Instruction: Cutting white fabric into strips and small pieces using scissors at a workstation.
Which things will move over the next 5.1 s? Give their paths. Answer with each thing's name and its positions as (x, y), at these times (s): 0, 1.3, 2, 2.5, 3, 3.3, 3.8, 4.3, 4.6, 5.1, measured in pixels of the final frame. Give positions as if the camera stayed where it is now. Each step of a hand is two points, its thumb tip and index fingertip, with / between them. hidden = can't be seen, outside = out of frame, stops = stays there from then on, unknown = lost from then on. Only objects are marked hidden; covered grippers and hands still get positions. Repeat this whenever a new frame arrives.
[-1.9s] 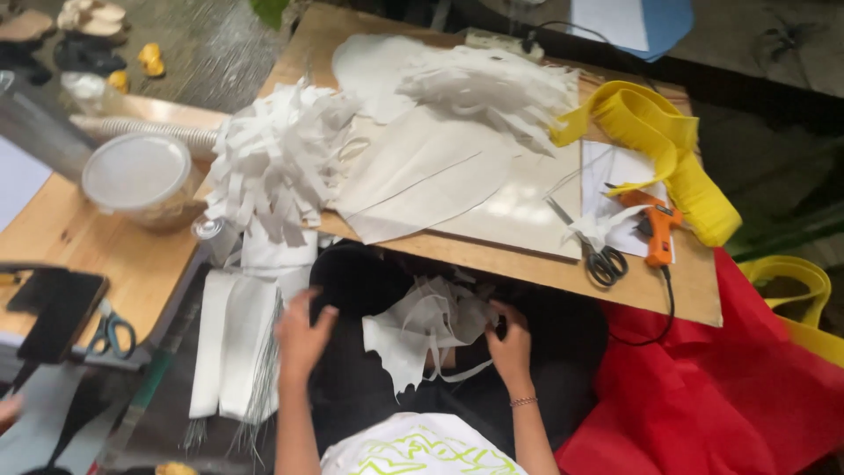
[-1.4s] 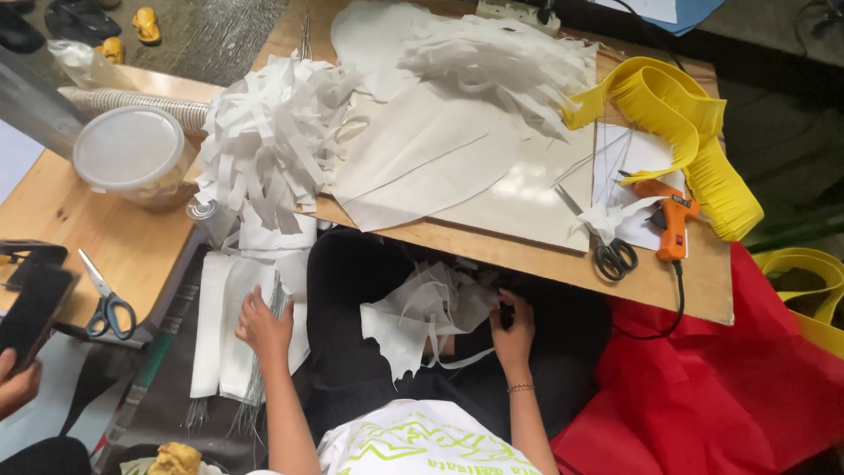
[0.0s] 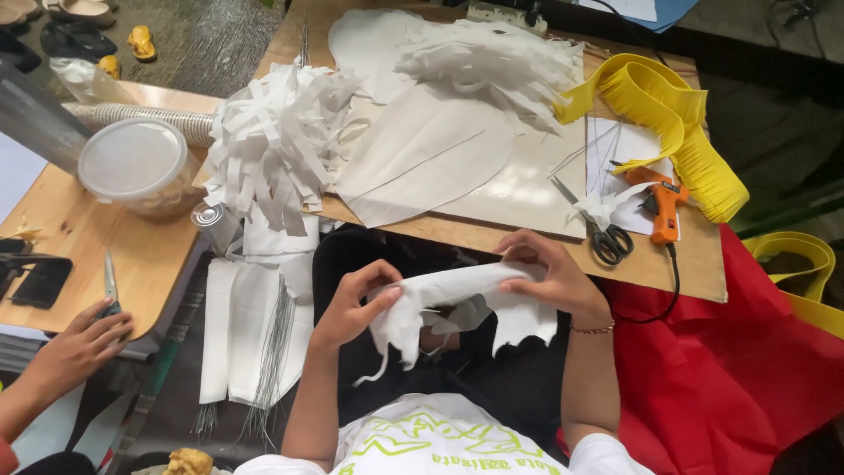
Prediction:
white fabric piece with jagged edges: (459, 290) (464, 296) (468, 298) (467, 306) (462, 296) (477, 313) (489, 296) (486, 298) (493, 298) (515, 306)
left hand: (400, 290)/(401, 289) (477, 275)/(478, 273) (482, 279)/(479, 280) (483, 278)/(483, 274) (472, 264)/(476, 262) (452, 275)/(491, 278) (507, 299)/(501, 292) (495, 277)/(472, 244) (487, 286)/(499, 267) (515, 278)/(533, 267)
right hand: (499, 289)/(496, 251) (488, 285)/(499, 236) (497, 274)/(499, 254) (493, 288)/(497, 263) (488, 296)/(494, 261) (506, 284)/(501, 283) (525, 307)/(535, 250) (521, 277)/(521, 271) (527, 281)/(519, 257) (541, 275)/(530, 238)

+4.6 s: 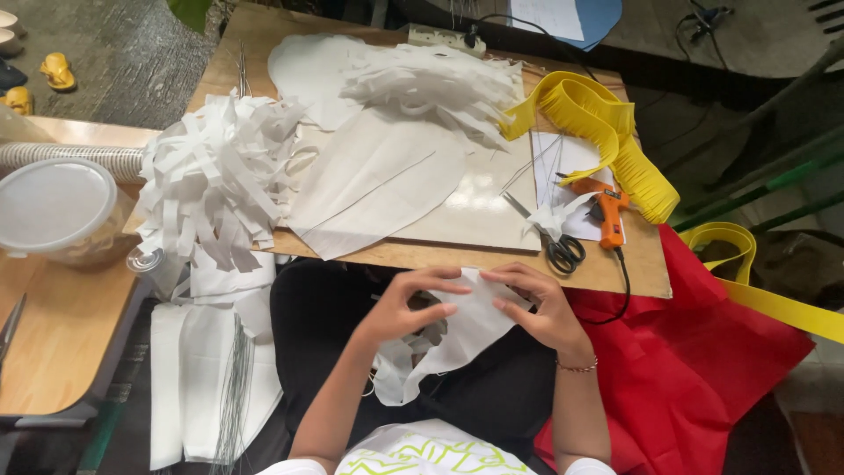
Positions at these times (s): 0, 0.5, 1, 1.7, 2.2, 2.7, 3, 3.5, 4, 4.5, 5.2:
white fabric piece with jagged edges: (464, 321) (486, 327) (462, 307) (464, 307) (460, 303) (480, 312) (483, 315) (484, 315) (490, 318) (493, 318) (498, 315)
black-handled scissors: (546, 235) (546, 235) (545, 234) (561, 233) (559, 249) (556, 300) stops
left hand: (457, 309)/(467, 289) (483, 297)/(500, 285) (454, 274)/(467, 251) (452, 275)/(466, 247) (445, 276)/(459, 245) (462, 288)/(483, 258) (468, 294)/(490, 264) (471, 293)/(489, 260) (483, 300)/(503, 265) (487, 300)/(504, 261) (486, 300)/(508, 259)
right hand: (495, 299)/(485, 276) (508, 293)/(494, 258) (552, 261)/(556, 244) (568, 259)/(578, 242) (585, 282)/(549, 246) (580, 342)/(548, 302) (583, 339)/(553, 305) (577, 327)/(554, 301) (587, 337)/(558, 306) (578, 340)/(550, 307) (582, 332)/(555, 302)

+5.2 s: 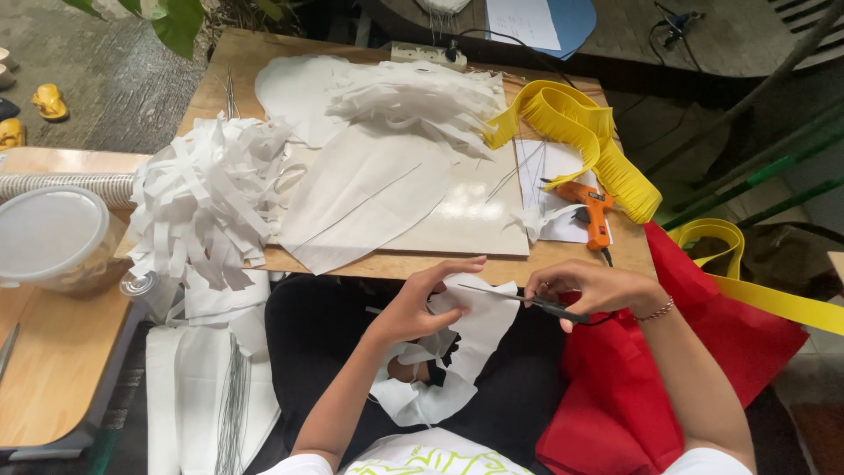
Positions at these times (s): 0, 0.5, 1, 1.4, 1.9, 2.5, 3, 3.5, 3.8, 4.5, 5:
white fabric piece with jagged edges: (477, 325) (476, 328) (480, 339) (481, 344) (483, 344) (483, 338) (481, 338) (463, 348) (455, 325) (425, 322) (444, 327)
black-handled scissors: (535, 303) (536, 304) (537, 314) (535, 318) (531, 322) (537, 325) (522, 329) (526, 306) (529, 246) (507, 226) (508, 228)
left hand: (465, 310)/(484, 268) (462, 306)/(495, 285) (469, 317)/(505, 295) (474, 326)/(507, 299) (475, 329)/(509, 303) (484, 308)/(491, 301) (480, 311)/(478, 313) (469, 325)/(472, 322) (451, 297)/(447, 240) (424, 288)/(402, 246) (446, 296)/(432, 260)
right hand: (560, 337)/(535, 309) (556, 338)/(533, 307) (555, 349)/(532, 322) (549, 350)/(531, 325) (547, 354)/(533, 329) (560, 350)/(523, 329) (550, 358)/(514, 340) (543, 335)/(518, 311) (530, 282)/(531, 238) (517, 248)/(517, 213) (467, 306)/(474, 265)

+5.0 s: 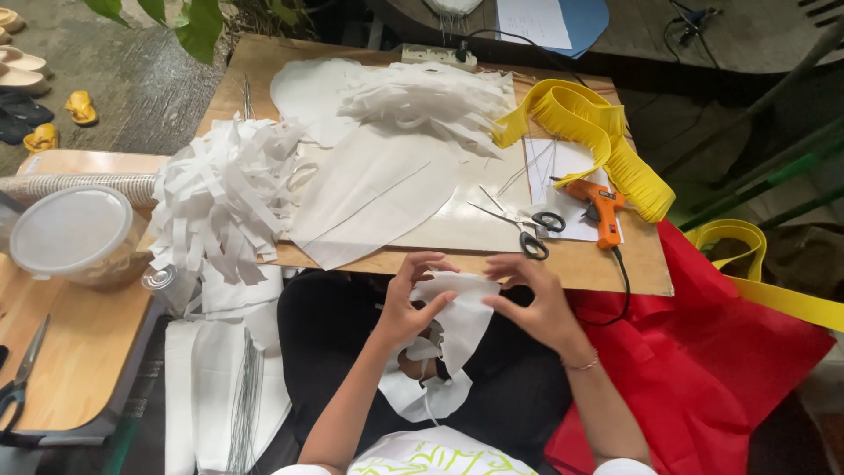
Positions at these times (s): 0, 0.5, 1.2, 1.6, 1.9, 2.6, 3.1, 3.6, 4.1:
white fabric piece with jagged edges: (456, 322) (462, 329) (472, 307) (480, 311) (461, 304) (448, 299) (465, 302) (475, 310) (475, 310)
black-handled scissors: (520, 224) (520, 224) (520, 224) (520, 224) (523, 229) (545, 224) (536, 329) stops
left hand: (458, 291)/(444, 256) (465, 291)/(462, 283) (462, 280)/(458, 243) (503, 299)/(496, 297) (482, 290)/(462, 290) (469, 297)/(460, 282) (496, 303)/(479, 291) (501, 317)/(488, 302) (501, 316)/(489, 302)
right hand: (479, 302)/(486, 261) (482, 294)/(483, 286) (500, 271)/(504, 269) (512, 278)/(515, 273) (535, 248)/(533, 224) (553, 248)/(561, 218) (580, 368)/(512, 335) (581, 365)/(523, 334) (576, 362)/(525, 334)

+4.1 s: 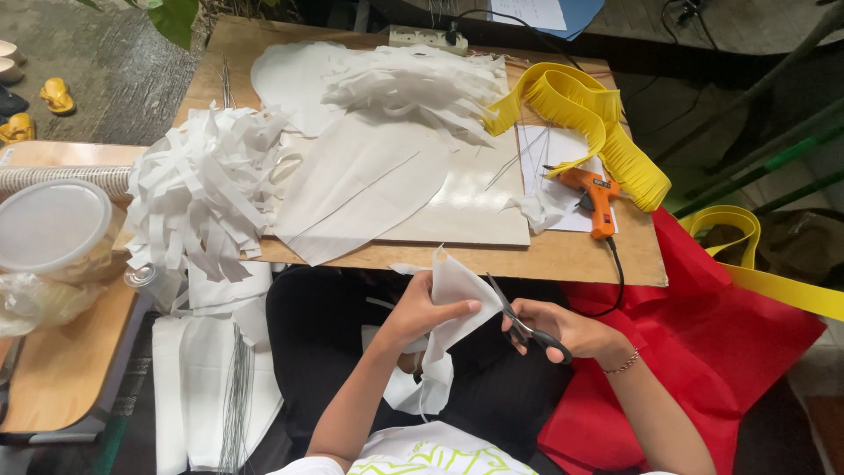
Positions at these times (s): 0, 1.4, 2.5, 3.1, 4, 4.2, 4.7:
black-handled scissors: (520, 325) (522, 319) (518, 317) (514, 313) (514, 310) (511, 309) (507, 306)
left hand: (482, 313)/(472, 298) (491, 291)/(475, 285) (489, 298)/(473, 293) (489, 293)/(470, 293) (499, 291)/(478, 292) stops
right hand: (557, 361)/(507, 330) (564, 353)/(507, 328) (549, 349)/(509, 326) (552, 347)/(501, 324) (549, 343)/(500, 321) stops

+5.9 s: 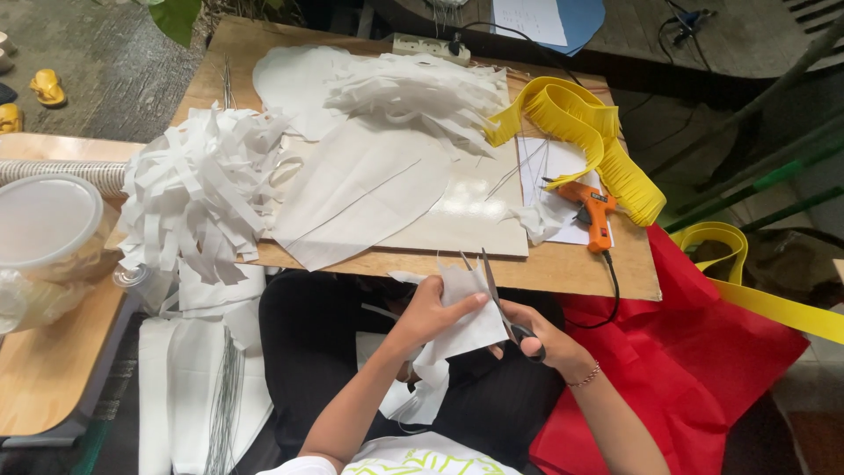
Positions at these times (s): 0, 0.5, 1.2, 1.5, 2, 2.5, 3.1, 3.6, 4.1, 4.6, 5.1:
white fabric piece with jagged edges: (460, 319) (458, 319) (458, 323) (460, 326) (459, 324) (458, 323) (458, 325) (458, 327) (422, 325) (398, 325) (395, 333)
black-handled scissors: (502, 314) (498, 313) (499, 316) (501, 317) (499, 317) (496, 314) (497, 314) (498, 308) (521, 229) (495, 221) (492, 224)
left hand: (494, 302)/(479, 304) (482, 300)/(469, 302) (484, 294)/(474, 306) (484, 296)/(475, 309) (485, 297)/(476, 308) (481, 292)/(473, 305) (485, 285)/(469, 310) (481, 293)/(465, 315) (425, 293)/(421, 284) (397, 285)/(392, 278) (402, 293)/(399, 283)
right hand: (540, 349)/(476, 316) (532, 348)/(483, 323) (530, 353)/(475, 317) (533, 353)/(473, 314) (524, 356)/(477, 317) (518, 357)/(479, 325) (523, 349)/(470, 314) (514, 344)/(473, 308) (519, 255)/(523, 212) (484, 234)/(488, 200) (383, 286)/(391, 266)

